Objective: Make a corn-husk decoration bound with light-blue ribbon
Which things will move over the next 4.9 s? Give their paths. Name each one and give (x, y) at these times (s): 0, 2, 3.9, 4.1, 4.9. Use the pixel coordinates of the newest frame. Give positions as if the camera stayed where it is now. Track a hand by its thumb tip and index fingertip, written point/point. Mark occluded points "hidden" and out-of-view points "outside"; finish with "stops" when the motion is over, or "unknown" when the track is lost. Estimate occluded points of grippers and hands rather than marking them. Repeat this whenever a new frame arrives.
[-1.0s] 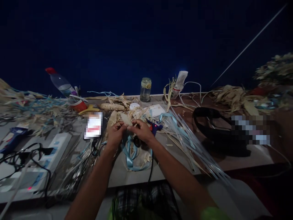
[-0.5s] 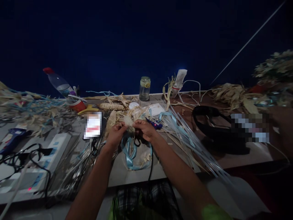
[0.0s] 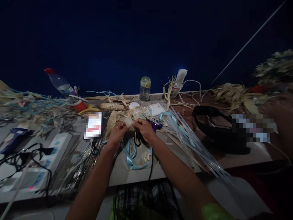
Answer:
pale corn-husk piece: (129, 123) (130, 126) (130, 124) (131, 126) (133, 127)
right hand: (132, 123)/(133, 125) (161, 108)/(158, 111) (133, 124)/(132, 123) (133, 125)/(134, 125) (136, 125)/(137, 127)

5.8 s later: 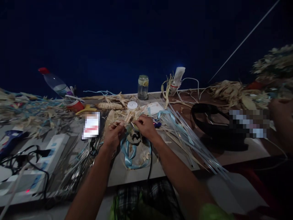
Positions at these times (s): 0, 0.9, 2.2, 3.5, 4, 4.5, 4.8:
right hand: (134, 123)/(136, 123) (136, 117)/(135, 129) (132, 125)/(128, 125) (133, 121)/(135, 117) (129, 127)/(125, 125) (130, 124)/(132, 126) (134, 120)/(137, 126)

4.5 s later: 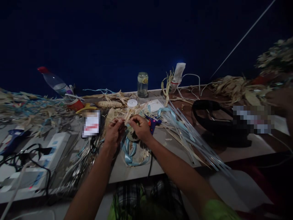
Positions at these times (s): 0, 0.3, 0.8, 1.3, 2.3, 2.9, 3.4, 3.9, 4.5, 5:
left hand: (123, 120)/(123, 122) (125, 121)/(124, 123) (124, 120)/(121, 124) (126, 121)/(123, 123) (127, 121)/(124, 117) (133, 126)/(130, 119) (130, 124)/(125, 117) (131, 125)/(128, 118) (130, 124)/(127, 118) (131, 126)/(130, 128)
right hand: (129, 121)/(131, 123) (133, 117)/(136, 123) (138, 116)/(136, 108) (131, 121)/(130, 124) (128, 120)/(131, 130) (131, 117)/(135, 126) (130, 121)/(130, 124) (132, 118)/(133, 121) (130, 121)/(130, 122) (131, 119)/(131, 119)

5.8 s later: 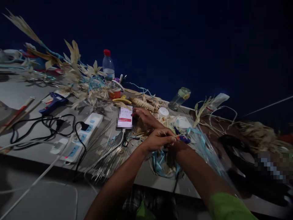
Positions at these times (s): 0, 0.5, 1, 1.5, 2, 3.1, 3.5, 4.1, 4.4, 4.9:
pale corn-husk piece: (176, 137) (172, 131) (175, 133) (179, 133) (175, 133) (174, 131) (174, 131) (177, 131) (174, 130) (173, 132)
left hand: (177, 139)/(176, 141) (174, 132)/(169, 134) (176, 137)/(171, 138) (176, 135)/(171, 134) (175, 135)/(169, 132) (171, 131)/(169, 134) (172, 128)/(167, 135) (177, 133)/(172, 132) (173, 130)/(168, 128) (174, 133)/(170, 134)
right hand: (138, 110)/(134, 113) (178, 133)/(173, 127) (177, 133)/(176, 135) (185, 131)/(182, 133) (180, 130)/(177, 132) stops

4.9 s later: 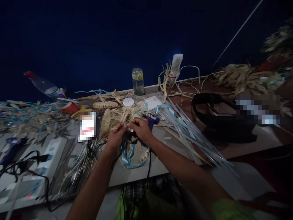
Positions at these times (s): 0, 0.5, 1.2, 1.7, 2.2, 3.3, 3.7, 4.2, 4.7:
left hand: (127, 126)/(127, 128) (130, 131)/(130, 131) (129, 128)/(127, 129) (128, 127)/(126, 129) (126, 126)/(125, 127) (125, 125)/(124, 125) (124, 124)/(122, 125) (121, 123)/(120, 124) (124, 124)/(122, 125)

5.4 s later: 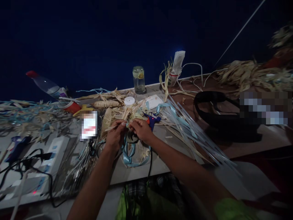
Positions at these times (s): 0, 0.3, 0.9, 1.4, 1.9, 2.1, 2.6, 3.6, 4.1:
left hand: (125, 124)/(124, 123) (126, 124)/(125, 123) (127, 124)/(128, 121) (128, 124)/(128, 122) (129, 125)/(129, 127) (132, 127)/(131, 130) (128, 124)/(127, 125) (132, 128)/(132, 129) (136, 131)/(135, 132)
right hand: (130, 121)/(129, 127) (131, 120)/(131, 128) (132, 118)/(132, 126) (130, 119)/(130, 127) (130, 121)/(132, 127) (133, 118)/(134, 124) (131, 124)/(130, 120) (131, 126)/(132, 125) (129, 128)/(128, 129)

